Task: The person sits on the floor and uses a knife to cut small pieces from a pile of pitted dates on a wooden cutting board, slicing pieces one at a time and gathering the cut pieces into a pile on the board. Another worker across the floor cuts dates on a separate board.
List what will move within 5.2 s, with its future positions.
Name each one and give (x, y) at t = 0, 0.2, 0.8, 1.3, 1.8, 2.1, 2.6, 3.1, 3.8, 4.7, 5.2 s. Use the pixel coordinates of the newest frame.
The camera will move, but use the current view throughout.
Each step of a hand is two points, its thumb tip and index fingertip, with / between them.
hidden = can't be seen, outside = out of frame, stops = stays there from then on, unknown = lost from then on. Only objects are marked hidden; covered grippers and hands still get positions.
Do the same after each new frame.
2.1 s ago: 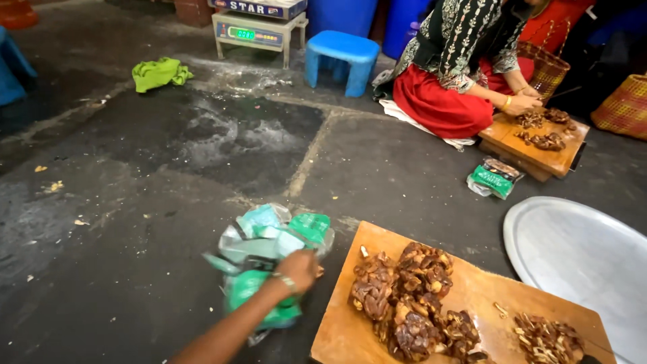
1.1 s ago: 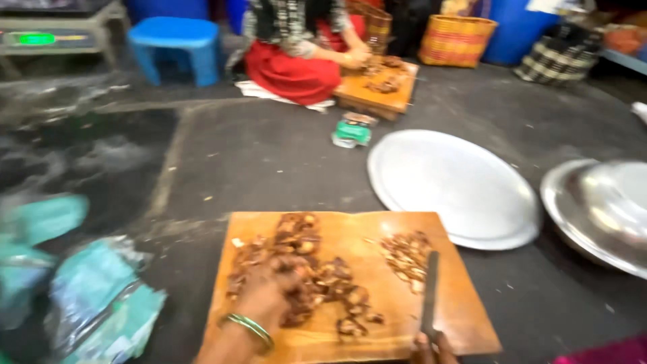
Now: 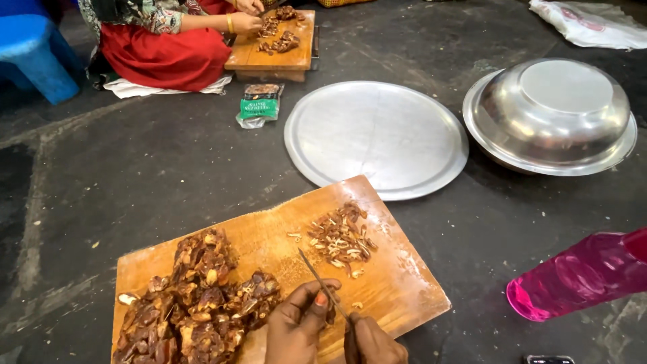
knife with yellow handle: (332, 296) (334, 292) (380, 285) (372, 288) (341, 300) (334, 303) (332, 303) (339, 299) (338, 297) (331, 312) (334, 303)
small date piece: (331, 311) (329, 316) (353, 312) (353, 312) (346, 308) (342, 306) (335, 302) (343, 306) (329, 299) (331, 301) (345, 308)
left hand: (326, 296)/(333, 284) (325, 295)/(334, 287) (317, 300)/(328, 292) (341, 308)/(337, 299) (330, 301)/(325, 291) (331, 303)/(330, 291) (331, 306)/(333, 299) (339, 308)/(342, 305) (326, 298)/(327, 291) (326, 299)/(332, 298) (335, 310)/(339, 306)
right hand: (350, 320)/(353, 317) (349, 324)/(350, 320) (358, 320)/(353, 315) (349, 322)/(355, 315) (349, 329)/(352, 326) (348, 329)/(353, 332) (350, 327)/(356, 334) (351, 324)/(358, 324) (346, 326)/(350, 323) (341, 330)/(348, 333) (343, 327)/(349, 321)

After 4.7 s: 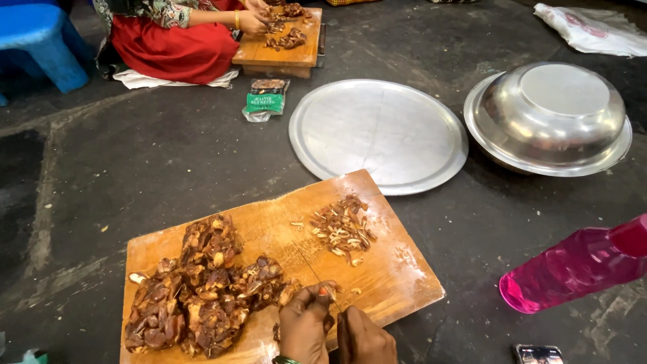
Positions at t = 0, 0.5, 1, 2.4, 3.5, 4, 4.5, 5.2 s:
knife with yellow handle: (331, 300) (334, 292) (341, 293) (385, 284) outside outside (489, 304) (378, 266)
small date piece: (331, 290) (344, 298) (346, 298) (350, 296) (355, 291) stops
left hand: (326, 288)/(332, 287) (335, 299)/(338, 296) (341, 303)/(341, 302) (345, 290)/(342, 278) (324, 301)/(320, 285) (308, 292)/(304, 278) (264, 296)/(269, 292) (313, 293)/(313, 282)
right hand: (340, 318)/(347, 321) (342, 315)/(348, 310) (345, 310)/(350, 297) (366, 299)/(367, 306) outside outside (469, 336)/(484, 339) (365, 280)/(363, 277)

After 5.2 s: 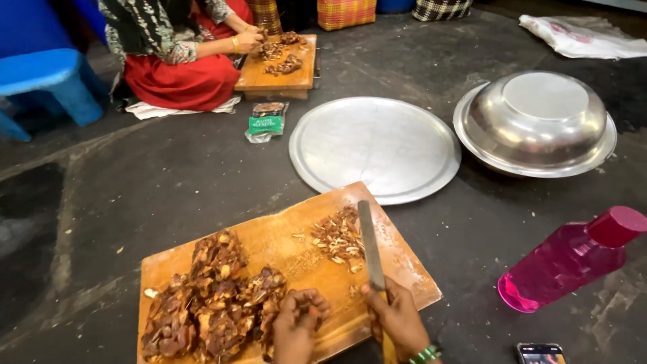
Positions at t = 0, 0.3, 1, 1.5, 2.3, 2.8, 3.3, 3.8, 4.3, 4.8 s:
knife with yellow handle: (376, 275) (346, 284) (334, 309) (336, 303) (344, 292) (330, 302) (334, 300) (333, 299) (334, 299) (340, 297)
small date piece: (306, 307) (314, 305) (333, 299) (344, 299) (344, 309) (336, 308) (339, 308) (339, 309) (339, 310) (346, 306)
left hand: (315, 305)/(315, 294) (316, 298)/(316, 288) (324, 299)/(334, 288) (331, 301)/(338, 294) (335, 311)/(338, 302) (320, 298)/(328, 295) (324, 296)/(329, 293) (324, 296)/(331, 293) (330, 302)/(335, 297) (339, 310)/(340, 300)
right hand: (364, 289)/(363, 287) (350, 315)/(356, 307) (350, 324)/(355, 318) (352, 319)/(357, 321) (346, 315)/(354, 311) (341, 327)/(350, 330) (346, 325)/(352, 328) (345, 325)/(353, 331) (349, 323)/(355, 327) (349, 319)/(352, 308)

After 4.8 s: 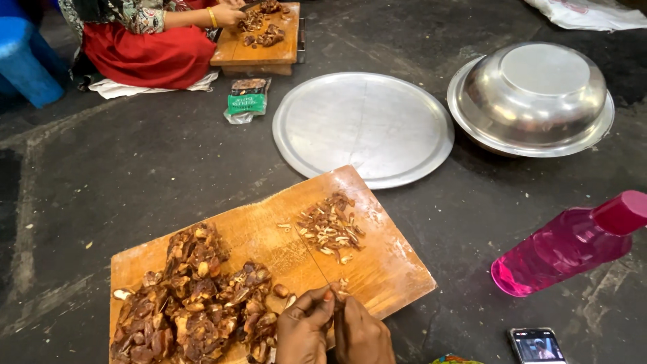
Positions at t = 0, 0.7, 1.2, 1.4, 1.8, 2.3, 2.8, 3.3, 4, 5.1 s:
knife with yellow handle: (330, 287) (328, 292) (324, 294) (324, 295) (327, 293) (327, 286) (346, 270) (352, 277) (389, 268) (320, 292)
small date piece: (337, 294) (323, 303) (324, 302) (324, 303) (324, 303) (324, 302) (325, 301) (333, 292) (346, 265) hidden
left hand: (330, 299)/(330, 288) (310, 286)/(313, 284) (309, 286)/(309, 282) (311, 288)/(312, 283) (318, 291)/(317, 289) (324, 292)/(323, 294) (317, 293)/(319, 286) (320, 286)/(322, 284) (345, 288)/(345, 262) (299, 269)/(299, 270)
right hand: (340, 309)/(343, 297) (335, 315)/(341, 312) (335, 315)/(340, 316) (335, 317)/(342, 318) (336, 315)/(342, 318) (336, 316)/(342, 303) (343, 297)/(349, 289) (341, 300)/(341, 309) (375, 276)/(375, 288) (323, 320)/(331, 312)

